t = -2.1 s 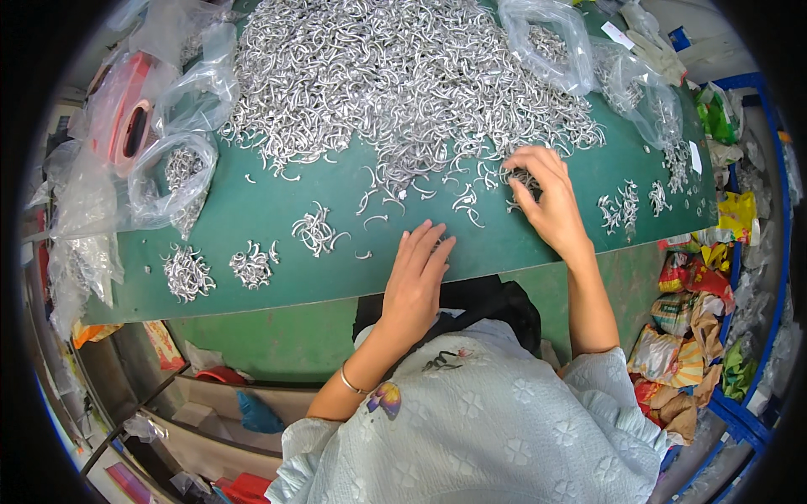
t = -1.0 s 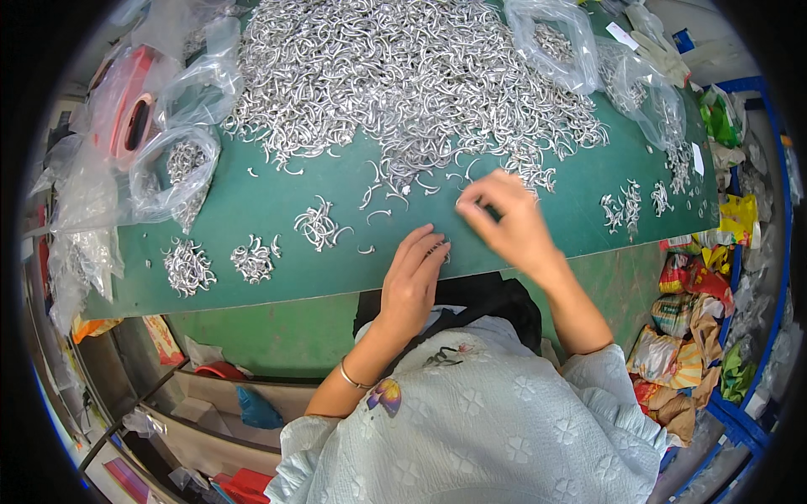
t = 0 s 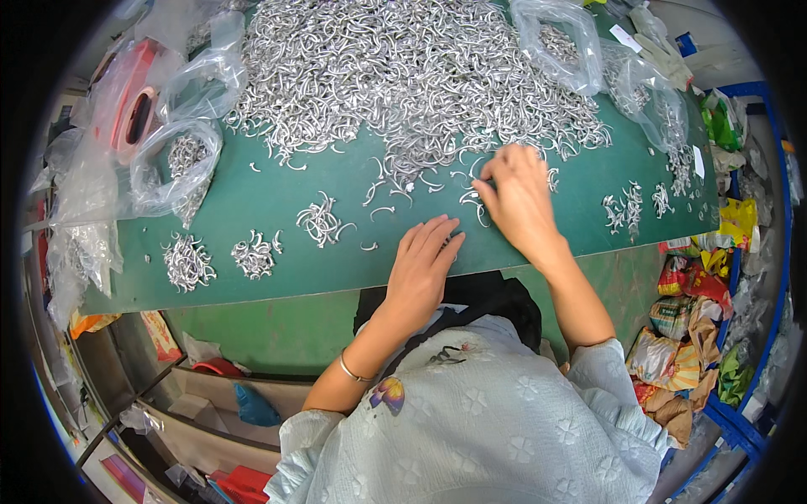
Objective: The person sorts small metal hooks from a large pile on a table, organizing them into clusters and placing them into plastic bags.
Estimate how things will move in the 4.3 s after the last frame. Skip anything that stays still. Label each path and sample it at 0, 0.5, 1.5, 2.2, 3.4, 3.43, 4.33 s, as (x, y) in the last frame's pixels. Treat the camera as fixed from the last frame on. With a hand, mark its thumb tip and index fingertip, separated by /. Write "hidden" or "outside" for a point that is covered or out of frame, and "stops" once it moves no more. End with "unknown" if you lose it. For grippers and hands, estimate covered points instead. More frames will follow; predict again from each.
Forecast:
left hand: (442, 260)/(458, 234) (444, 258)/(452, 244) (454, 259)/(453, 248) (435, 283)/(429, 254) (437, 278)/(453, 276) (437, 278)/(453, 276) (405, 253)/(454, 258)
right hand: (482, 182)/(490, 177) (469, 219)/(475, 217) (496, 188)/(498, 181) (455, 186)/(458, 178) (460, 223)/(462, 215) (457, 226)/(459, 219) (427, 256)/(428, 230)

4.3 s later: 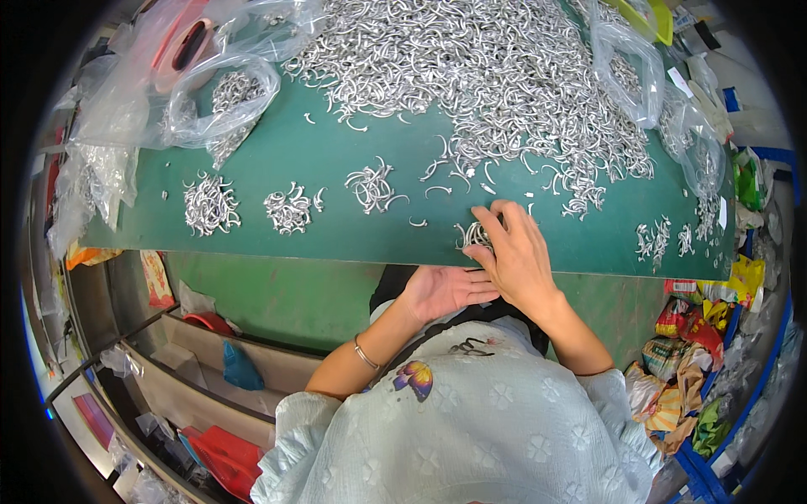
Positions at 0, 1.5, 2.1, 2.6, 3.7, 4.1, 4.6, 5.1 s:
small bunch of metal hooks: (475, 237) (429, 288) (367, 241) (313, 199) (272, 196) stops
pinch of curved metal hooks: hidden hidden hidden hidden hidden hidden (486, 160) (460, 146)
left hand: (442, 238)/(490, 253) (438, 261)/(454, 263) (283, 224)/(311, 250) (331, 189)/(315, 184) (464, 208)/(457, 161) (481, 160)/(490, 133) (478, 163)/(485, 150) (452, 145)/(453, 119)
right hand: (469, 245)/(477, 219) (446, 287)/(436, 272) (508, 220)/(508, 194) (517, 208)/(523, 183) (564, 174)/(568, 165) (530, 156)/(539, 125) (557, 184)/(555, 174) (499, 194)/(498, 171)

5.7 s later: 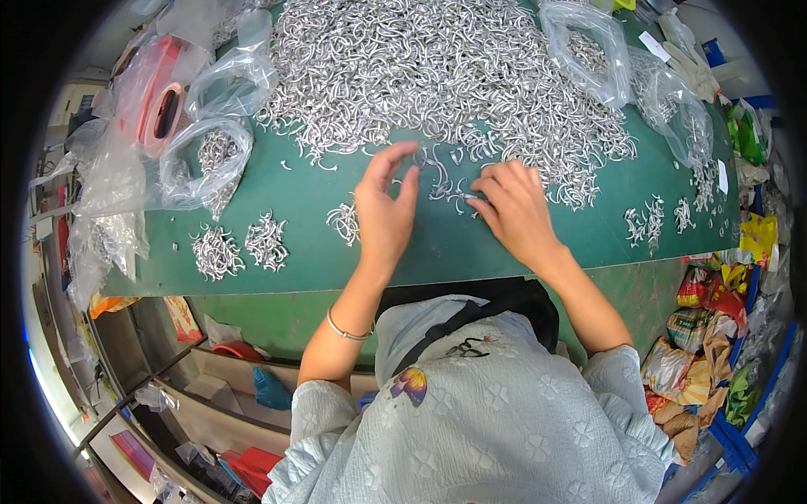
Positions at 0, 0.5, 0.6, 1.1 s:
left hand: (421, 170)/(414, 144) (433, 194)/(433, 186) (425, 192)/(425, 187) (441, 219)/(442, 211)
right hand: (480, 196)/(482, 186) (481, 200)/(483, 191) (486, 195)/(485, 187) (524, 176)/(515, 159)

